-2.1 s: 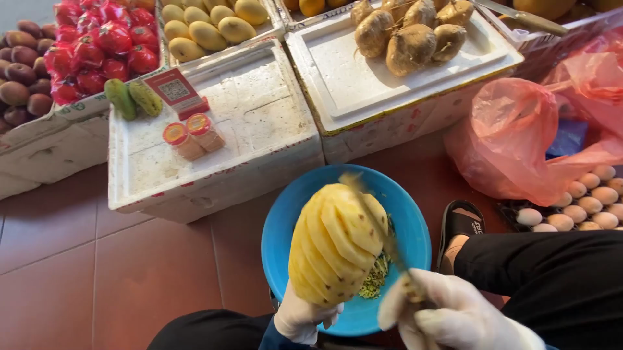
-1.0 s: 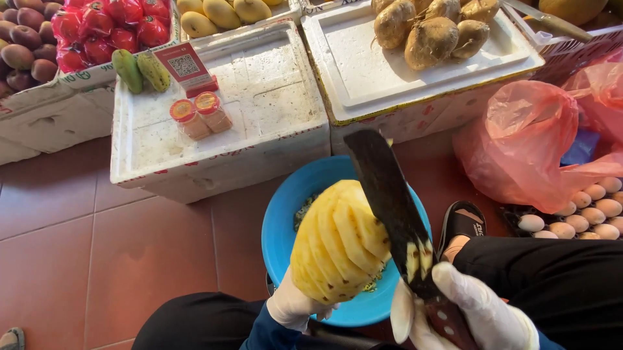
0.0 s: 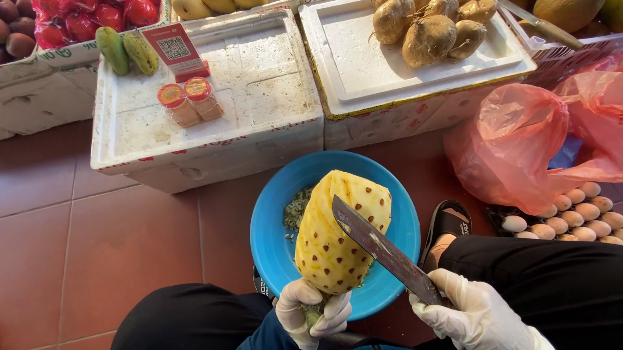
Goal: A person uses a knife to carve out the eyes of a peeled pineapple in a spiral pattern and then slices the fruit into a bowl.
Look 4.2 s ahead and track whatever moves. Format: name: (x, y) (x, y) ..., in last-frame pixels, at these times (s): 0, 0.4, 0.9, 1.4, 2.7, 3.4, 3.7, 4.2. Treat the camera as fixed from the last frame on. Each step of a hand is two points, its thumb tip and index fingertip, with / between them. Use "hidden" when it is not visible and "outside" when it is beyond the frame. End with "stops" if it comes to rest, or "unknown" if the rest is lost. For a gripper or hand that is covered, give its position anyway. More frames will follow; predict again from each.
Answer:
large dark-bladed knife with wooden handle: (393, 259) (383, 261) (377, 239) (415, 247) (410, 265) (376, 271) (380, 269) (399, 247)
left hand: (317, 296)/(342, 298) (317, 301)/(339, 310) (325, 306)/(360, 279) (322, 302)/(351, 304) (318, 294)/(342, 297) (308, 295)/(345, 283) (314, 296)/(346, 290) (320, 294)/(328, 313)
right hand: (417, 307)/(417, 306) (413, 313)/(411, 312) (402, 298)/(393, 293) (452, 284)/(410, 283) (433, 298)/(409, 308) (401, 320)/(401, 312) (404, 314)/(406, 312) (424, 312)/(410, 330)

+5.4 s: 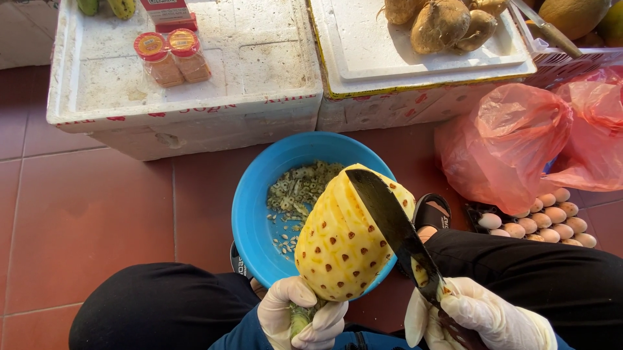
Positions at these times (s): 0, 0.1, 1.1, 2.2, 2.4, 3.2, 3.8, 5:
peeled yellow pineapple: (350, 231) (353, 234) (328, 213) (328, 209) (334, 213) (339, 219) (349, 222) (317, 199)
large dark-bladed knife with wooden handle: (409, 248) (407, 248) (416, 223) (353, 241) (355, 235) (384, 241) (375, 219) (355, 248)
left hand: (311, 298)/(319, 321) (313, 300)/(321, 323) (309, 278)/(322, 291) (308, 278)/(339, 264) (312, 279)/(343, 259) (304, 283)/(340, 276) (323, 284)/(353, 263) (305, 265)/(327, 247)
right hand: (446, 299)/(413, 336) (439, 294)/(413, 334) (439, 272)/(402, 296) (369, 288)/(374, 297) (373, 290)/(374, 299) (414, 289)/(388, 310) (402, 247)/(369, 296) (374, 293)/(380, 301)

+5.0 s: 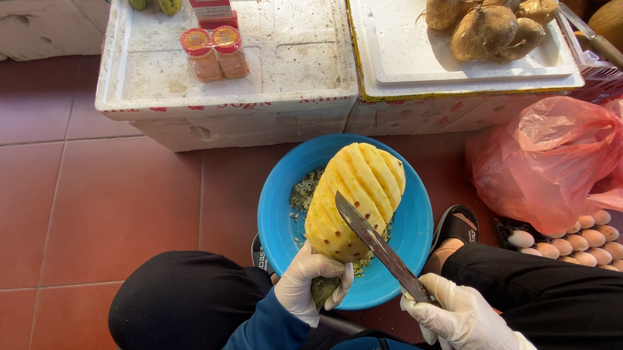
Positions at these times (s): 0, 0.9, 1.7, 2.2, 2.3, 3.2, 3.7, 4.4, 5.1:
peeled yellow pineapple: (354, 202) (346, 196) (358, 206) (356, 207) (358, 207) (369, 218) (328, 192) (331, 187) (310, 206)
large dark-bladed knife with wooden handle: (386, 255) (400, 255) (399, 245) (400, 245) (398, 245) (397, 239) (425, 206) (414, 233) (470, 247)
left hand: (340, 267)/(361, 251) (346, 264)/(334, 209) (339, 270)/(361, 249) (337, 270)/(361, 248) (338, 270)/(361, 249) (349, 285)/(365, 264) (330, 257)/(328, 221) (335, 241)/(321, 209) (301, 241)/(285, 203)
right hand: (405, 303)/(409, 312) (411, 290)/(400, 314) (425, 279)/(399, 310) (429, 284)/(401, 313) (427, 285)/(400, 315) (425, 269)/(394, 307) (428, 221)/(417, 245) (423, 247)/(416, 226) (486, 255)/(468, 241)

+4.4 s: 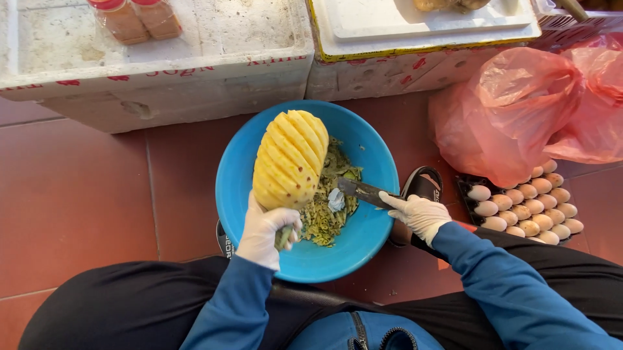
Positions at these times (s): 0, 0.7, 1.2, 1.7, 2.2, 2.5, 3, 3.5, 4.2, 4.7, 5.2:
peeled yellow pineapple: (290, 161) (272, 183) (281, 187) (280, 187) (281, 191) (281, 186) (304, 191) (446, 288) (489, 228) (331, 126) (301, 127)
large dark-bladed knife with wooden handle: (382, 198) (434, 207) (412, 183) (415, 194) (463, 191) (409, 220) (452, 217) (552, 225) (611, 216) (362, 209) (337, 204)
left hand: (298, 220)/(282, 186) (265, 221)/(243, 182) (271, 222)/(250, 181) (270, 222)/(249, 182) (276, 227)/(251, 184) (284, 233)/(256, 188) (299, 269)/(289, 205) outside (424, 333)/(363, 179) (335, 212)/(245, 127) (308, 208)/(219, 133)
right hand: (391, 211)/(383, 191) (449, 214)/(433, 201) (432, 204)/(422, 191) (423, 196)/(432, 204) (489, 198)/(487, 209) (407, 228)/(403, 224) (417, 237)/(407, 237) (557, 287)/(458, 218) (614, 262)/(492, 181) (386, 267)/(376, 248) (356, 257)/(357, 238)

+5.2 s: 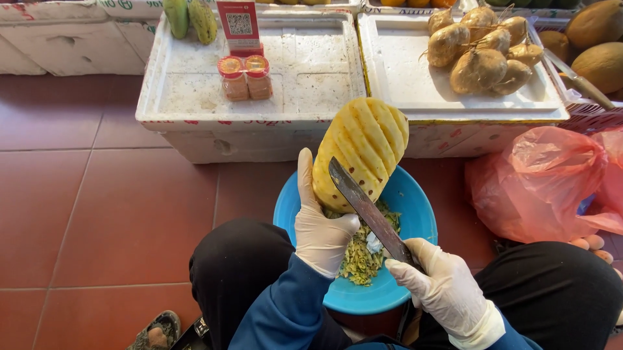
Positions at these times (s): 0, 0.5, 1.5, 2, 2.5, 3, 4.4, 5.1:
peeled yellow pineapple: (359, 156) (358, 154) (366, 161) (374, 165) (379, 164) (354, 155) (363, 165) (362, 165)
large dark-bladed knife with wooden handle: (377, 222) (372, 223) (393, 218) (395, 215) (402, 201) (364, 228) (381, 227) (379, 224)
left hand: (357, 215)/(303, 154) (347, 215)/(291, 154) (349, 225)/(300, 147) (349, 226)/(310, 150) (340, 219)/(315, 157) (356, 206)/(305, 151) (336, 232)/(313, 151) (337, 232)/(313, 150)
right hand: (390, 263)/(391, 254) (384, 265)/(385, 261) (414, 247)/(373, 277) (413, 251)/(375, 274) (419, 233)/(375, 262) (375, 273)/(374, 272) (403, 259)/(367, 293) (396, 254)/(362, 289)

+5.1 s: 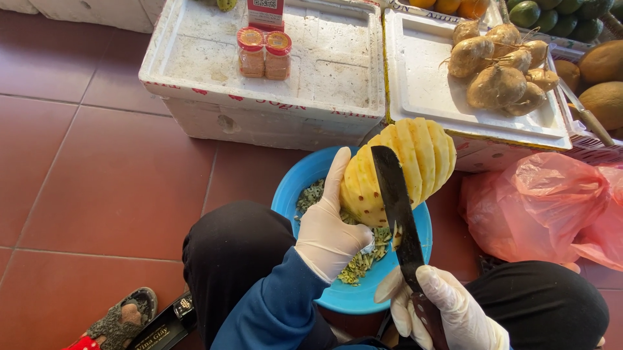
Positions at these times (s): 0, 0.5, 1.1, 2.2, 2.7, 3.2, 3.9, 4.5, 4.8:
peeled yellow pineapple: (397, 172) (406, 176) (393, 172) (396, 174) (393, 176) (397, 180) (394, 168) (398, 170) (383, 154)
large dark-bladed knife with wooden handle: (405, 236) (430, 232) (384, 241) (404, 242) (401, 239) (394, 226) (392, 220) (428, 233) (415, 282)
left hand: (362, 238)/(344, 148) (365, 233)/(352, 153) (378, 238)/(340, 156) (367, 231)/(340, 154) (366, 231)/(341, 153) (377, 230)/(348, 155) (376, 219)/(346, 152) (367, 225)/(347, 150) (356, 213)/(335, 147)
right hand: (425, 270)/(377, 300) (445, 268)/(394, 290) (395, 288)/(391, 289) (411, 275)/(385, 294) (420, 272)/(385, 298) (403, 248)/(374, 277) (403, 239)/(372, 269) (435, 267)/(393, 280) (426, 308)/(409, 321)

